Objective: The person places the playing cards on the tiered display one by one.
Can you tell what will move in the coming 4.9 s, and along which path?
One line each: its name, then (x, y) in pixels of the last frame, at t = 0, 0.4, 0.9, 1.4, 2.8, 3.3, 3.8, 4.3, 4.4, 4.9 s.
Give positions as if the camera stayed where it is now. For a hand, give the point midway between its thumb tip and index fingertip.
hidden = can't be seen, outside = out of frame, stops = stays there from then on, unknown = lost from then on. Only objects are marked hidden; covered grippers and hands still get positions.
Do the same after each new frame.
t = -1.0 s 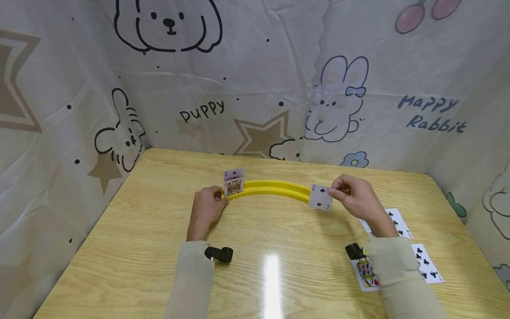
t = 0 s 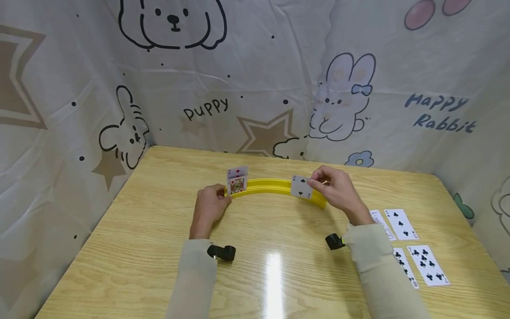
two of spades playing card: (301, 187) (295, 183) (285, 178) (275, 175) (263, 173) stops
right hand: (308, 181) (302, 178) (292, 172) (282, 168) (270, 168) (271, 166) (280, 173) (289, 184) (292, 188) (308, 201)

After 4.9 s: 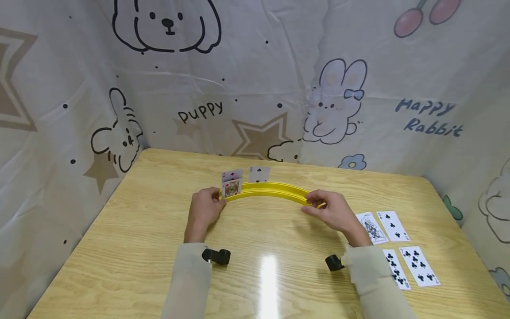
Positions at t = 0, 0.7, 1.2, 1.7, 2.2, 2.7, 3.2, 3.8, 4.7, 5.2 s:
queen of hearts playing card: hidden (364, 271) (364, 271) (364, 271) (364, 271) (365, 273) (365, 273) (364, 273) (361, 249) (354, 238)
right hand: (302, 203) (324, 221) (340, 233) (352, 243) (359, 250) (359, 254) (359, 255) (358, 252) (364, 237) (359, 229)

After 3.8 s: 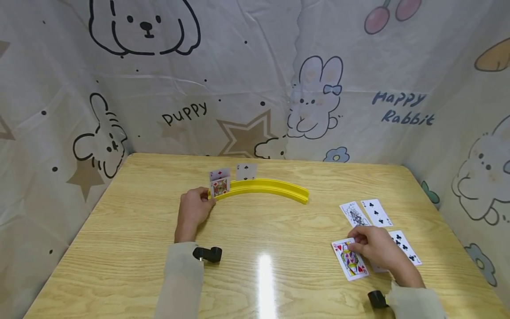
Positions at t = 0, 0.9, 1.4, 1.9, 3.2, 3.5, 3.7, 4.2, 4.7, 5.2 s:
queen of hearts playing card: (350, 260) (345, 237) (338, 226) (320, 212) (287, 195) (280, 191) (275, 190) (265, 186) (254, 183) (248, 182)
right hand: (344, 240) (348, 225) (343, 218) (326, 206) (294, 190) (287, 187) (282, 186) (272, 181) (261, 178) (255, 177)

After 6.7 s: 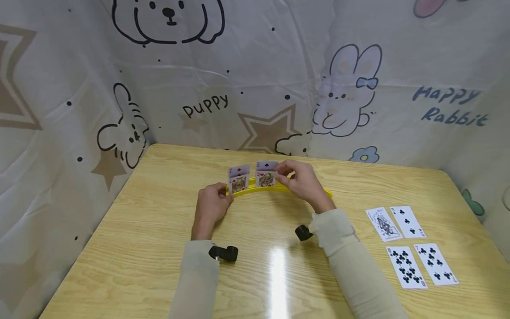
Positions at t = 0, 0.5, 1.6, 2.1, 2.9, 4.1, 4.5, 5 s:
right hand: (274, 174) (287, 176) (337, 186) (352, 191) (373, 203) (377, 209) stops

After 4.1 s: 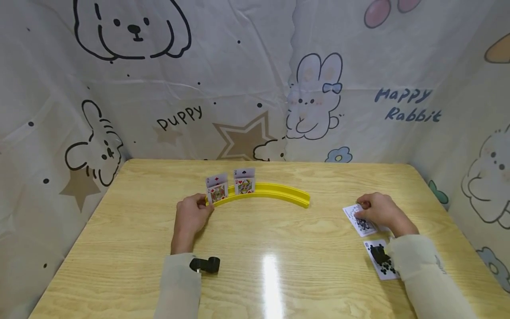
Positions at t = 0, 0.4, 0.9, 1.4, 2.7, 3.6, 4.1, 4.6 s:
black-and-white joker playing card: (360, 220) (360, 220) (360, 223) (362, 222) (344, 201) (321, 191) (308, 187) (294, 182)
right hand: (352, 206) (353, 208) (354, 209) (356, 208) (347, 190) (327, 183) (315, 180) (302, 175)

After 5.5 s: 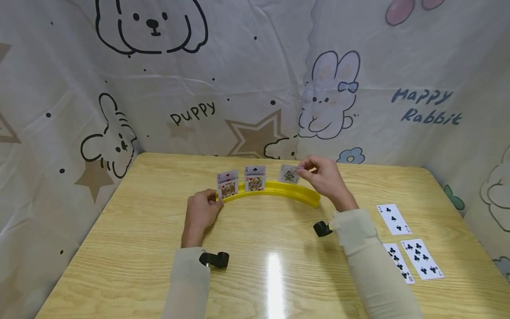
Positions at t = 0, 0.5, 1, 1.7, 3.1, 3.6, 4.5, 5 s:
right hand: (296, 170) (290, 169) (288, 169) (290, 172) (333, 194) (354, 210) (378, 230) (384, 237)

